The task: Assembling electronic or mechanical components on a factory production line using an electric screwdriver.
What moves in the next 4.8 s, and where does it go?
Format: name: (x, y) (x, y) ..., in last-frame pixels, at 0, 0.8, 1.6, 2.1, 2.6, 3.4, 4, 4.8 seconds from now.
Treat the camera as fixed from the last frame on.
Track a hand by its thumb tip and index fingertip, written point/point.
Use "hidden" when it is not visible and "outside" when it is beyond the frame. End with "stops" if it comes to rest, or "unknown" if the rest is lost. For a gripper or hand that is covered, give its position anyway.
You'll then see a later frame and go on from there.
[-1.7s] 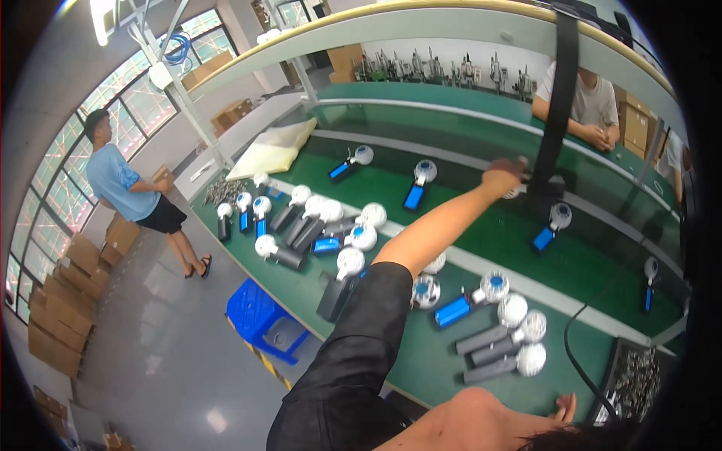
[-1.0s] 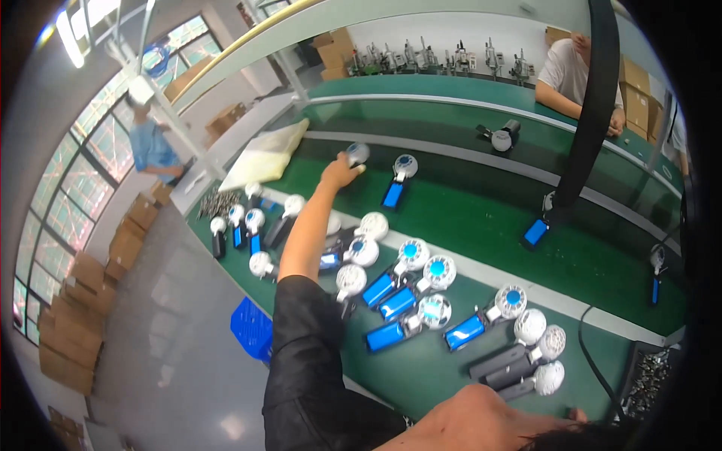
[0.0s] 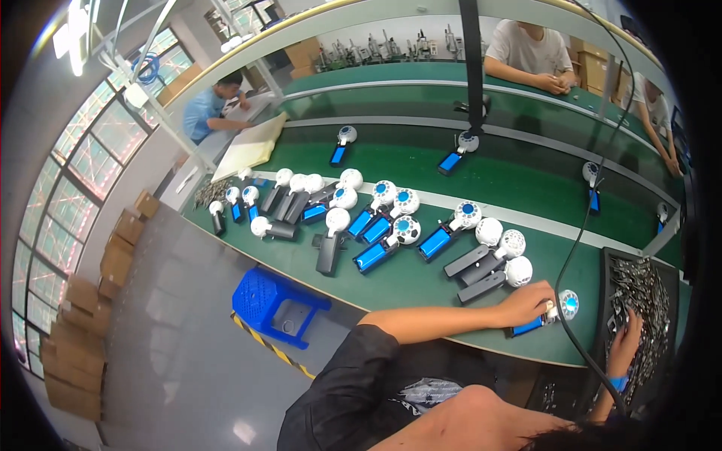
white handheld fan with blue battery: (547, 313) (543, 316) (539, 302) (545, 302) (544, 300) (546, 235) (399, 96) (399, 96)
white handheld fan with blue battery: (343, 144) (343, 144) (343, 144) (343, 144) (343, 144) (343, 144) (343, 144) (278, 133)
small black circuit board: (619, 316) (555, 337) (549, 321) (542, 324) (542, 322) hidden hidden hidden
left hand: (547, 308)/(550, 301) (542, 322)/(549, 319) (531, 313)/(539, 308) (530, 313)/(535, 311) (533, 314)/(534, 313) (559, 222)/(543, 211) (388, 128)/(386, 133) (291, 150)/(278, 145)
right hand: (624, 331)/(632, 310) (556, 354)/(567, 333) (551, 334)/(557, 311) (537, 343)/(550, 312) (540, 345)/(547, 314) (577, 329)/(583, 311) (556, 337)/(560, 331) unknown

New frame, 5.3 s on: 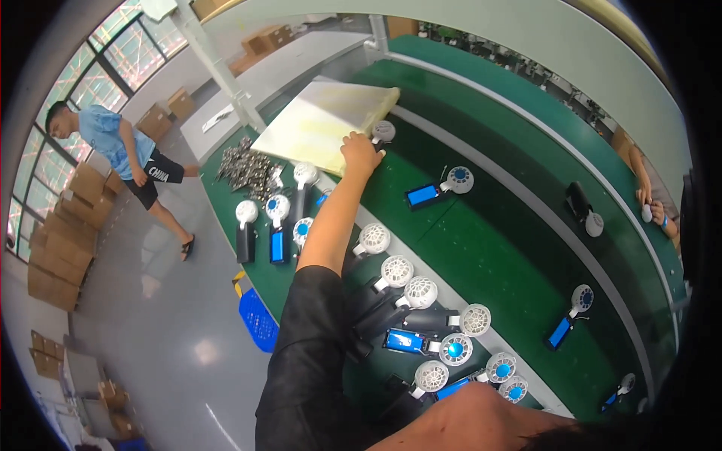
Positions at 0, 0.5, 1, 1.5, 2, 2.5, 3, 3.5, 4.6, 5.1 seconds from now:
white handheld fan with blue battery: (380, 135) (394, 175) (334, 138) (328, 132) stops
white handheld fan with blue battery: (440, 187) (440, 187) (440, 187) (376, 144) (335, 146) stops
white handheld fan with blue battery: (570, 315) (570, 315) (570, 315) (570, 315) (570, 315) (538, 252) (526, 440) outside outside outside
white handheld fan with blue battery: (618, 391) (618, 391) (618, 391) (618, 391) (618, 391) (618, 391) (618, 391) (618, 391) (506, 394) outside
left hand: (382, 156)/(359, 141) (392, 188)/(384, 172) (377, 148)/(368, 136) (373, 154)/(370, 149) (465, 195)/(449, 183) (548, 283)/(542, 259) outside outside (494, 438)/(518, 415) outside

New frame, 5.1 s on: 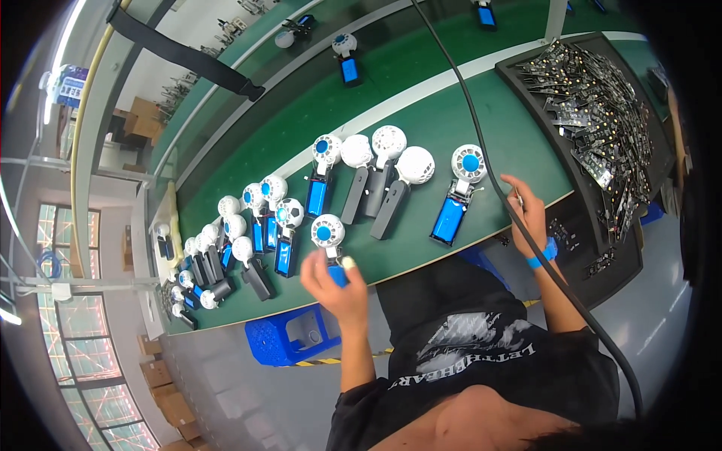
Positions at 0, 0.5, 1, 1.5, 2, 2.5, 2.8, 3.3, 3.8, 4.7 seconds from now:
white handheld fan with blue battery: (459, 192) (462, 190) (453, 184) (460, 194) (458, 196) (465, 195) (469, 201) (483, 215) (475, 152) (226, 69)
white handheld fan with blue battery: (346, 59) (346, 59) (346, 59) (346, 59) (346, 59) (346, 59) (346, 59) (346, 59) (346, 59) (240, 136)
small black circuit board: (519, 203) (481, 199) (500, 194) (484, 202) (481, 202) (483, 205) (483, 208) (485, 210) hidden hidden
left hand: (356, 259)/(330, 242) (449, 201)/(453, 187) (453, 204)/(457, 191) (466, 205)/(469, 197) (467, 209)/(467, 201) (469, 212)/(471, 203) (469, 213)/(469, 204) (476, 209)/(479, 194) (480, 96)/(467, 101) (259, 141)/(243, 146)
right hand: (507, 200)/(504, 172) (483, 210)/(474, 182) (502, 198)/(492, 170) (490, 213)/(479, 184) (484, 215)/(475, 185) (486, 217)/(477, 188) (489, 218)/(476, 192) (497, 219)/(485, 195) (581, 152)/(578, 121) (578, 138)/(577, 106)

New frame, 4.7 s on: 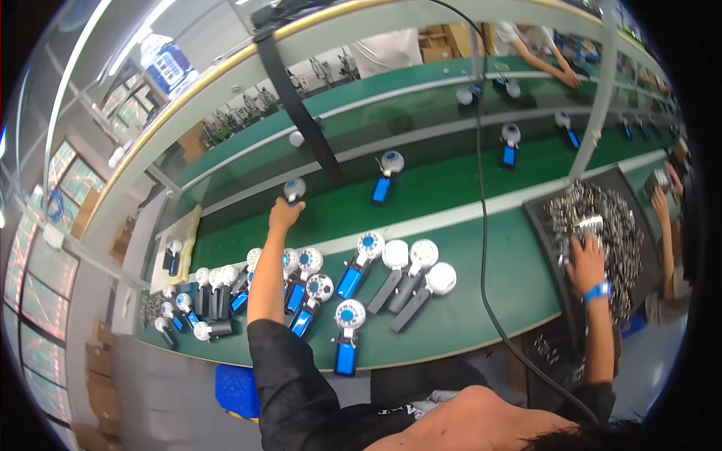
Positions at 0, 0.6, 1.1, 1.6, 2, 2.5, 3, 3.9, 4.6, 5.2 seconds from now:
white handheld fan with blue battery: (292, 197) (484, 293) (508, 284) (486, 280) (489, 286) (491, 294) (501, 307) (328, 137) (335, 138) (335, 138)
white handheld fan with blue battery: (387, 176) (387, 176) (387, 176) (387, 176) (387, 176) (387, 176) (387, 176) (387, 176) (336, 211) (487, 320)
small black circuit board: hidden (576, 273) (510, 295) (507, 300) (511, 302) (508, 305) (510, 306) hidden hidden hidden
left hand: (302, 207)/(285, 205) (476, 315)/(462, 286) (489, 291)/(489, 283) (493, 298)/(496, 292) (498, 304)/(500, 299) (496, 305)/(499, 304) (504, 306)/(503, 304) (318, 154)/(315, 138) (316, 204)/(309, 199) (473, 309)/(479, 303)
right hand: (573, 266)/(578, 240) (573, 277)/(578, 255) (508, 302)/(512, 278) (505, 308)/(504, 285) (509, 310)/(510, 288) (510, 312)/(509, 289) (515, 313)/(511, 292) (564, 289)/(564, 261) (601, 235)/(598, 229) (519, 315)/(511, 296)

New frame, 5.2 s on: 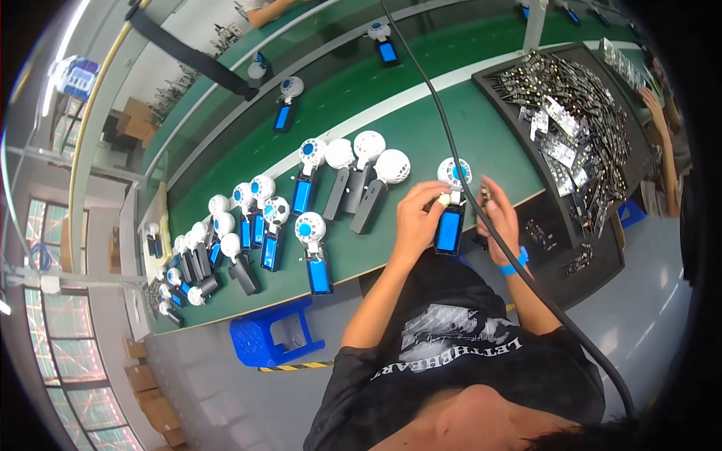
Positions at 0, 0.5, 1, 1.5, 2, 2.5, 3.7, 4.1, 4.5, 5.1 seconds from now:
white handheld fan with blue battery: (451, 205) (435, 197) (431, 199) (433, 202) (442, 153) (255, 119) (303, 48) (303, 48) (303, 48) hidden
white handheld fan with blue battery: (287, 103) (287, 103) (287, 103) (287, 103) (287, 103) hidden (444, 208) (438, 206) (452, 205) (452, 204)
small black circuit board: (484, 203) (463, 196) (457, 196) (456, 196) hidden hidden hidden hidden hidden hidden
left hand: (441, 197)/(446, 190) (445, 201)/(443, 193) (444, 205)/(445, 199) (446, 206)/(447, 198) (445, 128)/(416, 123) (237, 111)/(230, 110) (427, 206)/(427, 191) (419, 202)/(423, 189) (434, 208)/(444, 194) (438, 218)/(446, 207)
right hand: (495, 197)/(482, 177) (466, 202)/(457, 177) (463, 207)/(452, 182) (466, 208)/(453, 185) (508, 171)/(504, 146) (544, 163)/(543, 129) (476, 215)/(480, 200) (468, 211)/(468, 180) (471, 208)/(468, 182) (484, 209)/(480, 185)

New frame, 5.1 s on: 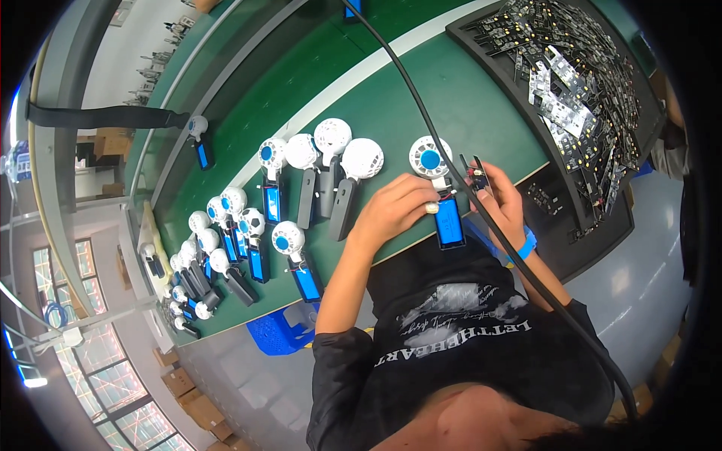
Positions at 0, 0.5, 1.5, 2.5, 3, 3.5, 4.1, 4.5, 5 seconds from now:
white handheld fan with blue battery: (441, 189) (442, 190) (441, 194) (456, 190) (194, 86) (179, 101) (150, 133) (150, 133) hidden
white handheld fan with blue battery: (200, 140) (200, 140) (200, 140) (200, 140) (200, 140) (153, 192) (365, 169) (429, 186) (442, 180)
small black circuit board: (478, 178) (480, 188) (462, 187) hidden hidden hidden hidden hidden hidden
small black circuit board: hidden hidden hidden hidden hidden hidden (525, 61) (464, 185) (451, 186)
left hand: (426, 207)/(434, 196) (416, 198)/(426, 187) (441, 189)/(438, 180) (465, 154)/(455, 134) (200, 101)/(195, 96) (179, 192)/(164, 200) (350, 194)/(316, 159) (416, 200)/(400, 178) (421, 186)/(423, 177)
right hand: (479, 193)/(472, 163) (479, 203)/(472, 174) (468, 199)/(458, 165) (489, 171)/(477, 143) (490, 159)/(484, 128) (508, 137)/(491, 107) (529, 78)/(521, 66) (463, 197)/(462, 171) (457, 193)/(450, 161)

